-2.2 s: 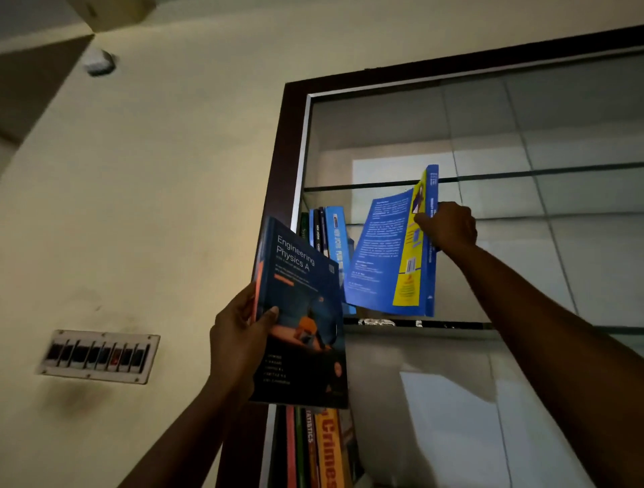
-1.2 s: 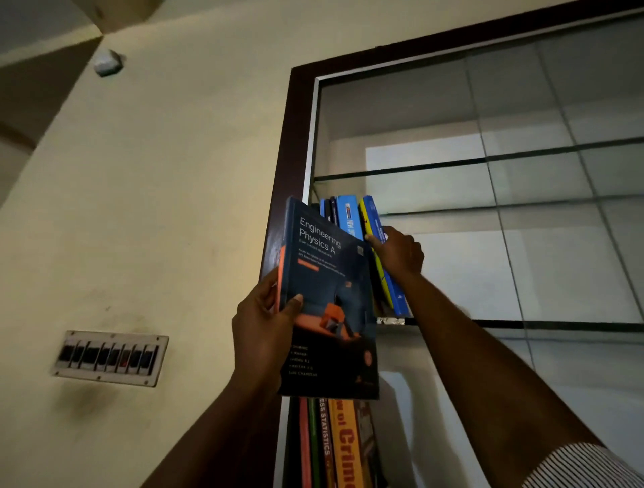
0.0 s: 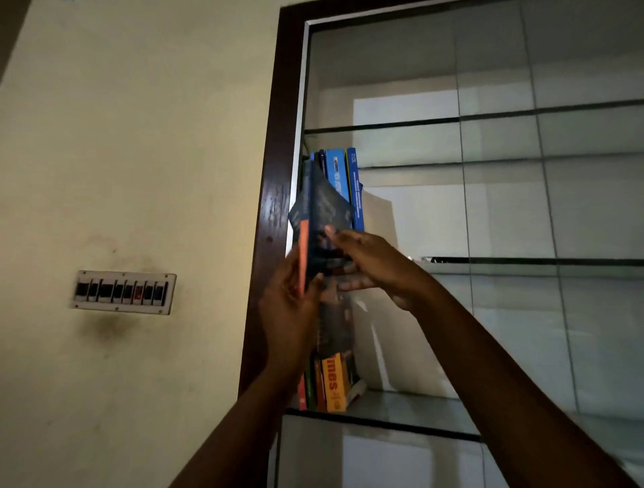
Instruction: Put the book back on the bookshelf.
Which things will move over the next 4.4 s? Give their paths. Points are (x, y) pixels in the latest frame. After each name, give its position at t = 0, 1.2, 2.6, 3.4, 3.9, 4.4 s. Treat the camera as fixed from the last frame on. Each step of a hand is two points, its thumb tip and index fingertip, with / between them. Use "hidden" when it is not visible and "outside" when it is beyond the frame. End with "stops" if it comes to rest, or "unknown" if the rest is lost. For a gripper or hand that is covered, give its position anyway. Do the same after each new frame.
dark Engineering Physics book: (322, 252) (390, 201) (354, 213) stops
left hand: (322, 275)/(302, 238) (361, 228)/(358, 210) (352, 236)/(351, 208) outside outside outside
right hand: (325, 229)/(322, 237) (392, 172)/(401, 160) (364, 233)/(370, 221) outside outside outside

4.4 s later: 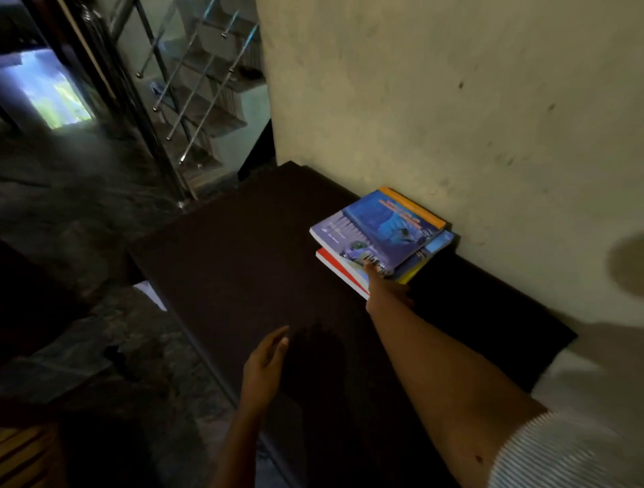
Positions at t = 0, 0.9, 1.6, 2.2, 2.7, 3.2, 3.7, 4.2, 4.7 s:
orange and blue paperback: (378, 231) (425, 303) (434, 299) (471, 320) outside hidden hidden hidden hidden
Engineering Mechanics book: (418, 258) (418, 258) (372, 245) (383, 292) (538, 418) hidden hidden hidden hidden
left hand: (284, 342)/(288, 329) (345, 294)/(354, 291) (344, 253)/(328, 242) (376, 324)/(351, 297) outside/(501, 437) unknown
right hand: (365, 260)/(397, 290) (376, 313)/(415, 289) (391, 309)/(409, 293) (463, 353)/(467, 323) outside unknown

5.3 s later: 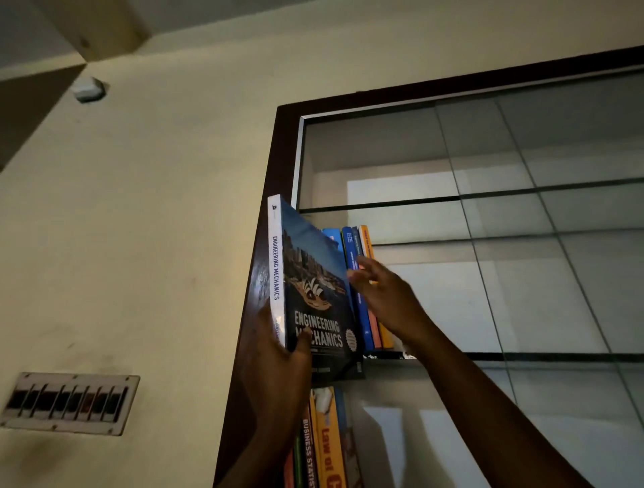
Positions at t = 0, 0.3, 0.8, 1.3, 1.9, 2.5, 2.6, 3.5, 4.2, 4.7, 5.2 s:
Engineering Mechanics book: (312, 294) (358, 267) (446, 253) (406, 279) (386, 283) (386, 289) stops
left hand: (310, 328)/(277, 292) (376, 381)/(344, 316) (410, 334)/(388, 288) (397, 343)/(382, 309) (392, 365)/(383, 324) (327, 457)/(323, 408) outside/(288, 457) unknown
right hand: (339, 272)/(344, 254) (324, 275)/(342, 248) (448, 230)/(460, 193) (406, 264)/(416, 236) (392, 292)/(387, 283) (362, 409)/(353, 386) (322, 458)/(312, 436) outside outside outside outside

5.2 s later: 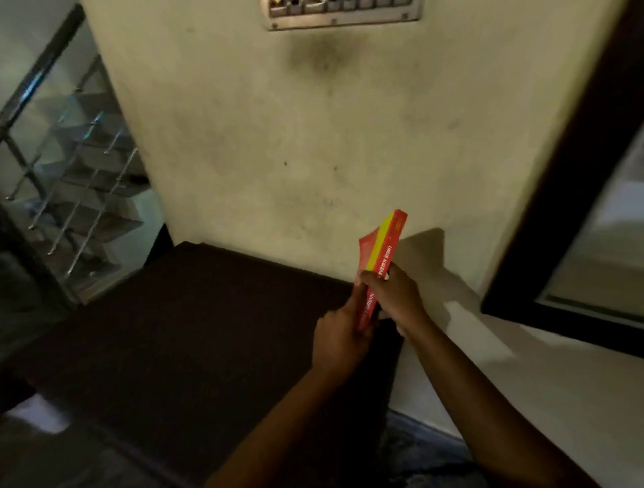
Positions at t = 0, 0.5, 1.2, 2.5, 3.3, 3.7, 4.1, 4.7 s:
red and yellow mathematics book: (379, 264) outside hidden outside outside stops
left hand: (387, 328)/(372, 276) outside unknown
right hand: (366, 272)/(372, 265) outside unknown

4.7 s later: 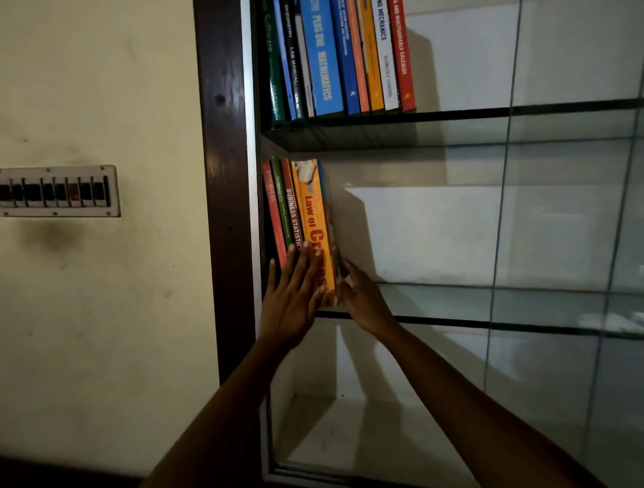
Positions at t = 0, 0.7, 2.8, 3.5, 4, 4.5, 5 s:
left hand: (323, 283)/(315, 247) outside/(344, 446) unknown
right hand: (333, 272)/(337, 254) outside/(419, 486) unknown

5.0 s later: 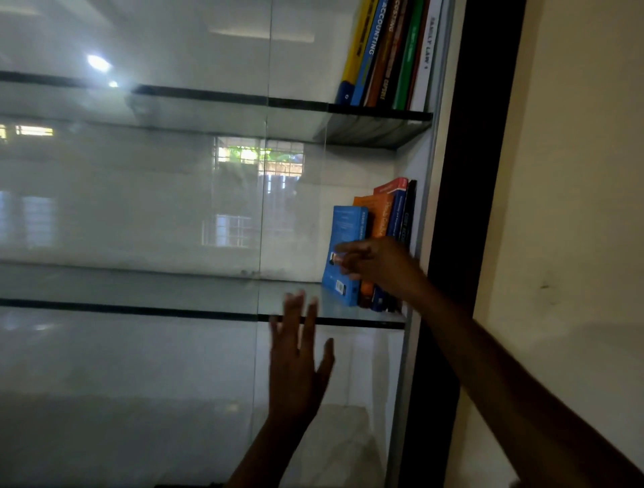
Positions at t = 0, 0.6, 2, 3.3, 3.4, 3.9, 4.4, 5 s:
sliding glass cabinet door: (166, 241) (188, 61) stops
bunch of black, green and white books: (413, 54) (413, 54) (413, 54) (413, 36) (412, 38) (410, 37) (405, 23) outside
bunch of yellow, blue and brown books: (370, 52) (370, 52) (370, 52) (375, 18) (371, 17) (365, 16) (357, 20) (369, 16)
left hand: (333, 337)/(314, 292) (372, 230)/(355, 219) (369, 253)/(353, 234) (392, 41)/outside (387, 38)/outside (377, 30)/(340, 3) (372, 27)/(346, 23) (376, 40)/(344, 21)
right hand: (335, 260)/(331, 251) (365, 265)/(409, 236) (371, 282)/(395, 258) (396, 77)/(435, 38) (396, 75)/(436, 37) (381, 64)/(419, 47) (381, 38)/(426, 20) outside

